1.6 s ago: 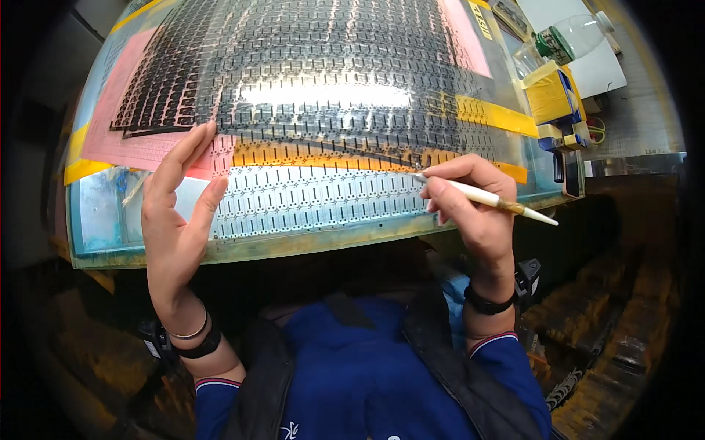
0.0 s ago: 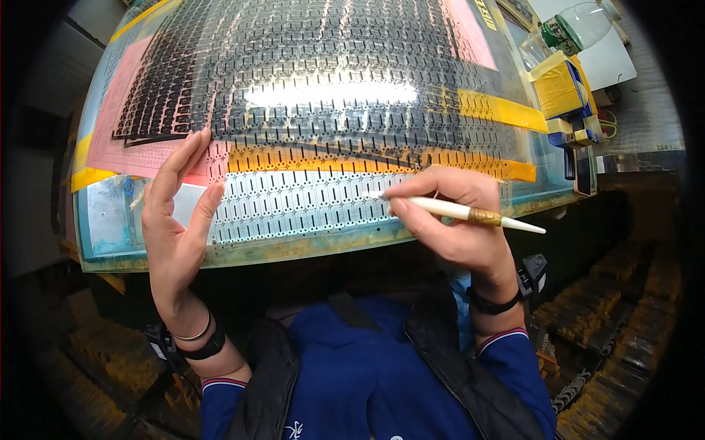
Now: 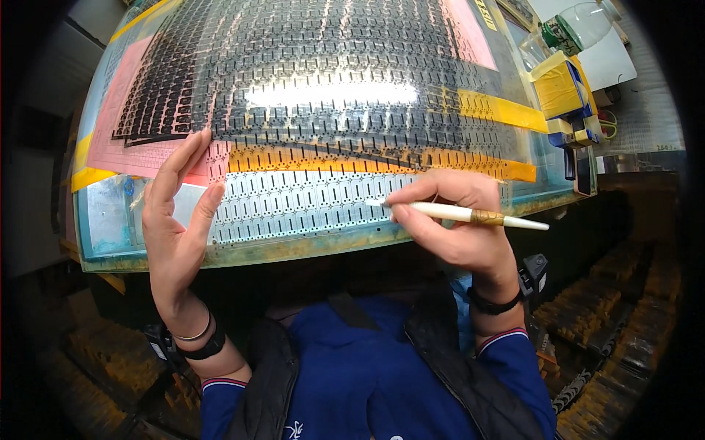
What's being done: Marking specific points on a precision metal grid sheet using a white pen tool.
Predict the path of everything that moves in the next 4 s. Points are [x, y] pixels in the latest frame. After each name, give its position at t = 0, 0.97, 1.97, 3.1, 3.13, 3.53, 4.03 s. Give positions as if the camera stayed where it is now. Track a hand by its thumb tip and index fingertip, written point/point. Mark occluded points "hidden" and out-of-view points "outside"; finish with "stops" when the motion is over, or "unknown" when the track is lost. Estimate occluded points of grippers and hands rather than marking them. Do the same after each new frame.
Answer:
white pen tool with gold band: [462, 214] [469, 208] [464, 212] [459, 215] [462, 217] [461, 214] [519, 198]
right hand: [401, 209]/[393, 200] [406, 198]/[403, 189] [403, 205]/[398, 194] [398, 211]/[392, 197] [399, 215]/[392, 202] [399, 222]/[392, 210] [458, 149]/[436, 125]

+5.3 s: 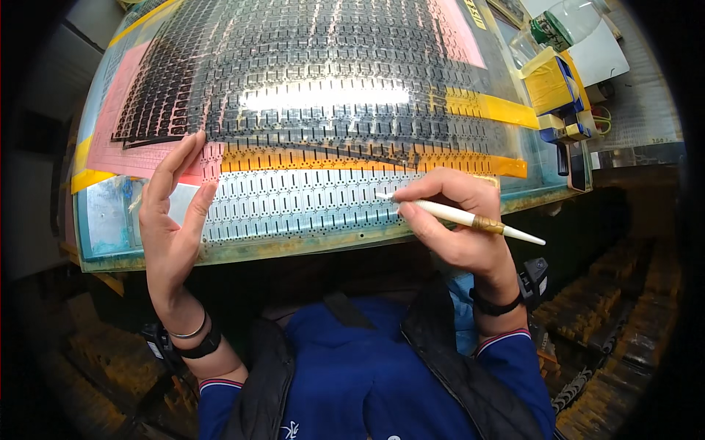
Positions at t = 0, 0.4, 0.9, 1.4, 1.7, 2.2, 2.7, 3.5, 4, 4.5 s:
white pen tool with gold band: [463, 218] [464, 211] [461, 210] [460, 230] [459, 233] [462, 203] [451, 211] [437, 210] [430, 213] [430, 216]
right hand: [403, 207]/[400, 198] [407, 206]/[400, 198] [406, 211]/[398, 199] [405, 233]/[396, 227] [407, 237]/[399, 229] [394, 195]/[391, 181] [392, 211]/[384, 198] [372, 208]/[366, 195] [371, 213]/[363, 200] [370, 218]/[360, 206]

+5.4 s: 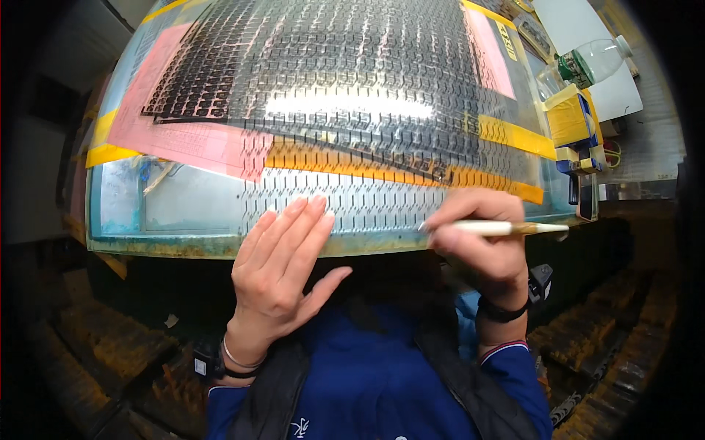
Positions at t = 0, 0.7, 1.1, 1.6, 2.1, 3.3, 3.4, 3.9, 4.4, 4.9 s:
white pen tool with gold band: [493, 228] [503, 243] [451, 240] [455, 236] [454, 238] [449, 218] [452, 222] [452, 238] stops
transparent sheet with black grid pattern: [363, 110] [365, 118] [363, 120] [363, 118] hidden hidden [362, 118] [361, 126] stops
left hand: [334, 267]/[324, 213] [328, 275]/[327, 233] stops
right hand: [440, 234]/[428, 224] [472, 235]/[427, 199] [398, 228]/[392, 212] [402, 235]/[394, 224] [404, 232]/[395, 221] [394, 208]/[387, 195] [395, 215]/[386, 202] [396, 232]/[388, 221] [393, 239]/[383, 226] [396, 238]/[386, 227]

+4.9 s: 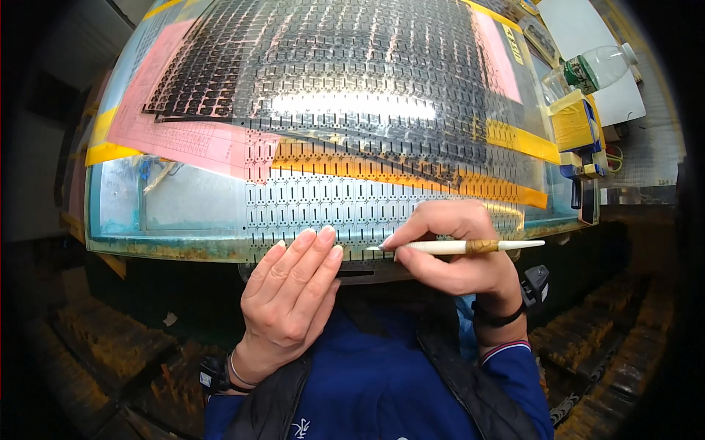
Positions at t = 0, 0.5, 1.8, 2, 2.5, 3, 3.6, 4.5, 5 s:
white pen tool with gold band: [456, 247] [453, 231] [466, 240] [464, 239] [465, 234] [464, 229] [455, 225] [443, 233] [441, 234]
right hand: [403, 242]/[393, 231] [402, 224]/[393, 213] [413, 235]/[404, 225] [414, 233]/[405, 224] [412, 229]/[403, 217] [412, 225]/[402, 214] [397, 216]/[390, 203] [389, 227]/[379, 214] [386, 229]/[377, 215]

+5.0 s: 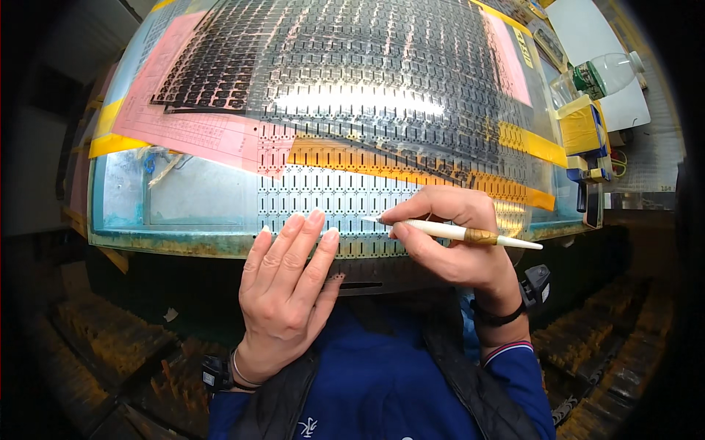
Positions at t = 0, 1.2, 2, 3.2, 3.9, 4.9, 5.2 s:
white pen tool with gold band: [455, 233] [464, 223] [518, 234] [497, 246] [467, 336] [503, 238] [480, 227]
transparent sheet with black grid pattern: hidden [378, 128] [384, 138] [384, 141] [381, 139] [374, 142] [373, 142]
right hand: [400, 228]/[390, 214] [401, 221]/[391, 211] [477, 212]/[446, 193] [441, 241]/[440, 233] [428, 370]/[400, 349] [446, 237]/[440, 225] [420, 215]/[418, 201]

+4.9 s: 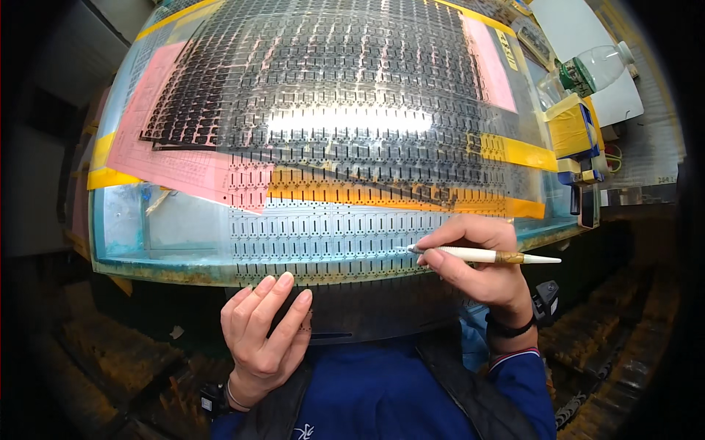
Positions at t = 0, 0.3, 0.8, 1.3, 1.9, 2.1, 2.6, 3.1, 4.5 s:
white pen tool with gold band: [485, 255] [460, 246] [452, 281] [488, 236] [484, 247] [479, 264] [477, 248] [486, 270] [483, 250]
left hand: [298, 317]/[304, 294] [298, 315]/[305, 295] [299, 314]/[304, 293] [287, 297]/[284, 270] [316, 317]/[309, 279] [321, 316]/[323, 277] [321, 315]/[323, 279] [320, 309]/[323, 270] unknown
right hand: [426, 257]/[421, 245] [399, 237]/[397, 224] [400, 291]/[393, 284] [434, 221]/[432, 212] [431, 235]/[429, 221] [430, 264]/[426, 256] [426, 241]/[423, 230] [439, 278]/[435, 269] [431, 237]/[426, 225]

